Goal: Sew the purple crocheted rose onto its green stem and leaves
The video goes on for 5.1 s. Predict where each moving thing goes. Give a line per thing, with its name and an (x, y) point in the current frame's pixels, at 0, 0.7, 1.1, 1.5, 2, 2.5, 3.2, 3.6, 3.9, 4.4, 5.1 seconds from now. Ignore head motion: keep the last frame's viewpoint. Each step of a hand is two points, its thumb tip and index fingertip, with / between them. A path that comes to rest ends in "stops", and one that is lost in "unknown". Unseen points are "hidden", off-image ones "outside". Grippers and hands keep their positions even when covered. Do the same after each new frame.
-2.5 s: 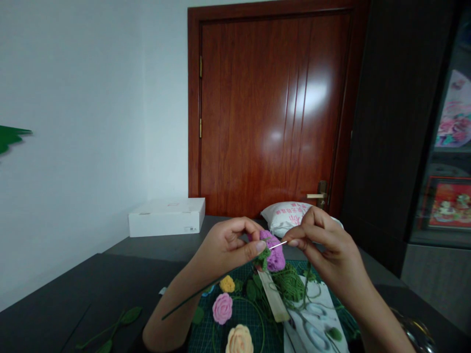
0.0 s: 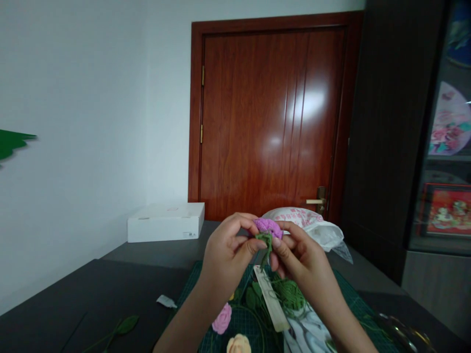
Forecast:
purple crocheted rose with green stem: (267, 231) (270, 229) (273, 227) (271, 228) (268, 231) (267, 228) (263, 240) (261, 244) (261, 241) (263, 233) (267, 229)
metal needle threaded with green yarn: (286, 225) (293, 230) (293, 231) (295, 231) (289, 232) (290, 232) (278, 232) (277, 233) (277, 233) (282, 231) (285, 235)
left hand: (262, 238)/(258, 238) (250, 238)/(258, 238) (262, 238)/(266, 233) (255, 242)/(247, 263) (253, 235)/(258, 236) (232, 246)/(237, 248) (250, 243)/(264, 243) (245, 242)/(252, 254) (243, 235)/(248, 248) (247, 234)/(252, 242) (263, 238)/(262, 235)
right hand: (271, 237)/(271, 233) (279, 232)/(278, 233) (277, 231)/(277, 231) (279, 231)/(279, 231) (274, 235)/(274, 235) (275, 234)/(275, 234) (263, 244)/(263, 245) (260, 246)/(260, 252) (263, 243)/(262, 246) (269, 234)/(269, 241) (273, 234)/(274, 242)

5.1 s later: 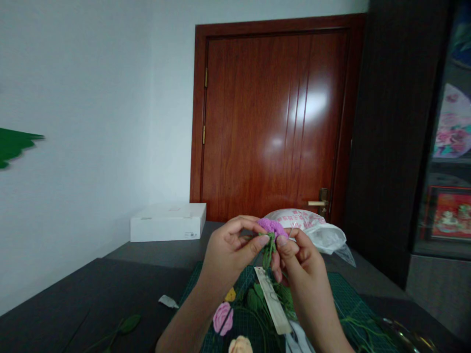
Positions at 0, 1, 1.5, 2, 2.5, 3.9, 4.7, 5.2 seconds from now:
purple crocheted rose with green stem: (272, 230) (263, 230) (262, 230) (262, 230) (262, 228) (265, 231) (270, 248) (273, 258)
metal needle threaded with green yarn: (289, 236) (275, 244) (271, 243) (271, 242) (271, 241) (275, 241) (277, 253) (281, 258)
left hand: (268, 239)/(266, 236) (256, 234)/(253, 236) (256, 232)/(254, 236) (257, 235)/(257, 240) (257, 235)/(262, 240) (259, 239)/(264, 243) (263, 257)/(267, 261) (266, 262)/(269, 264)
right hand: (277, 235)/(278, 243) (288, 254)/(277, 254) (282, 258)/(275, 252) (279, 262)/(273, 257) (278, 260)/(273, 262) (289, 258)/(282, 248) (293, 253)/(286, 258) (297, 255)/(292, 264)

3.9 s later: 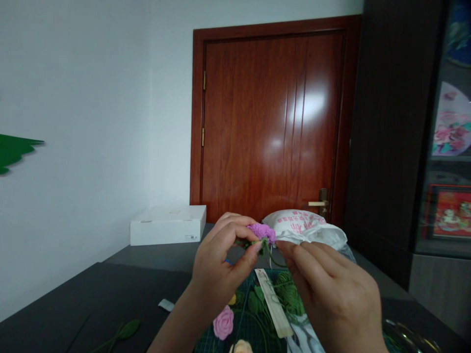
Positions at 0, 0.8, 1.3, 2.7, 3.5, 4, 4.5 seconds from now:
purple crocheted rose with green stem: (262, 234) (267, 251) (271, 261) (277, 278) (274, 263) (269, 247) (263, 245)
metal needle threaded with green yarn: (272, 244) (275, 256) (279, 261) (282, 271) (282, 252) (262, 258) hidden
left hand: (256, 242)/(260, 247) (261, 261)/(264, 264) (264, 265)/(266, 267) (269, 278)/(269, 277) (270, 262)/(266, 261) (267, 249)/(264, 247) (259, 251)/(267, 252)
right hand: (286, 261)/(279, 251) (291, 255)/(283, 260) (295, 258)/(289, 267) (288, 260)/(288, 280) (295, 238)/(295, 249) (280, 253)/(270, 241) (271, 266)/(262, 261)

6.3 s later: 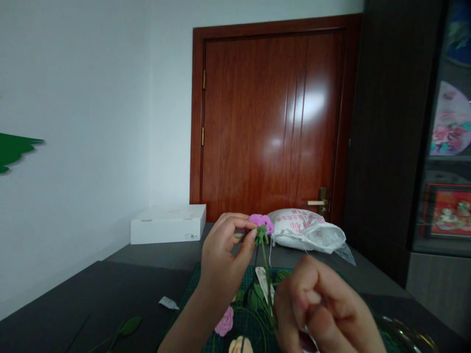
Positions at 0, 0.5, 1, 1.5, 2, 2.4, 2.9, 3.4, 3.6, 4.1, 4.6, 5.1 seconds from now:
purple crocheted rose with green stem: (260, 227) (273, 236) (273, 236) (268, 236) (258, 232) (251, 229) (252, 229) (251, 229) (252, 229) (256, 226) (253, 222) (251, 221)
metal needle threaded with green yarn: hidden (279, 235) (286, 227) (279, 228) (271, 236) (266, 245) (267, 246) (265, 247) (266, 248) (266, 246) stops
left hand: (252, 232)/(256, 232) (261, 245)/(269, 245) (263, 246)/(271, 245) (265, 245)/(266, 235) (260, 232)/(256, 222) (252, 230)/(249, 222) (253, 230)/(250, 223) (253, 230)/(248, 226) (255, 232)/(250, 228) (255, 235)/(256, 223) (249, 236)/(251, 237) (247, 236)/(250, 237)

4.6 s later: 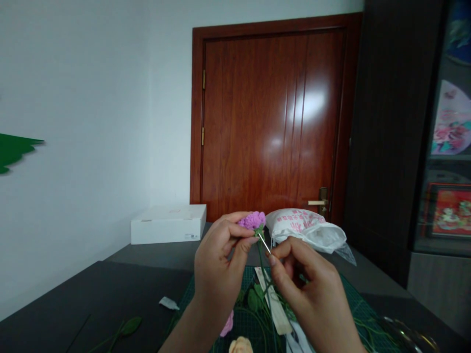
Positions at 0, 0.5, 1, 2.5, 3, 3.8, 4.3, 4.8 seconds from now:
purple crocheted rose with green stem: (253, 223) (250, 222) (251, 221) (256, 223) (259, 230) (259, 235) stops
metal needle threaded with green yarn: (264, 244) (264, 244) (262, 244) (262, 236) (270, 238) (269, 244) (269, 245) (281, 241)
left hand: (249, 236)/(251, 237) (247, 237)/(250, 238) (247, 236)/(250, 238) (251, 235)/(250, 234) (251, 234)/(253, 234) (256, 237)/(256, 240) (257, 237)/(256, 241) (260, 241)/(262, 242)
right hand: (275, 258)/(274, 274) (275, 257)/(275, 274) (273, 257)/(270, 269) (274, 245)/(268, 251) (280, 241)/(272, 247) (277, 242)/(271, 253) (274, 244)/(270, 255) (269, 244)/(271, 243)

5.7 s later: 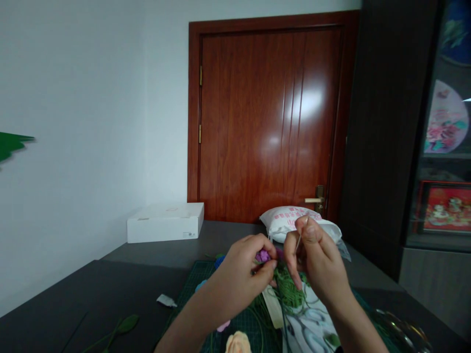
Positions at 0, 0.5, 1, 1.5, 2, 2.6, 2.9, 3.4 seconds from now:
purple crocheted rose with green stem: (265, 257) (274, 269) (271, 266) (266, 261) (251, 238) (249, 236) stops
metal needle threaded with green yarn: (302, 229) (342, 212) (320, 211) (330, 203) (266, 253) (267, 251) (264, 249) (263, 247)
left hand: (274, 265)/(276, 265) (276, 275)/(280, 274) (276, 270)/(273, 265) (272, 267)/(269, 257) (257, 249)/(251, 233) (253, 241)/(254, 232) (252, 241)/(257, 233) (251, 243)/(251, 229)
right hand: (303, 221)/(296, 241) (345, 208)/(348, 225) (313, 217)/(313, 220) (319, 219)/(323, 218) (277, 259)/(281, 269) (276, 260)/(279, 267) (275, 262)/(276, 270) (274, 261)/(275, 272)

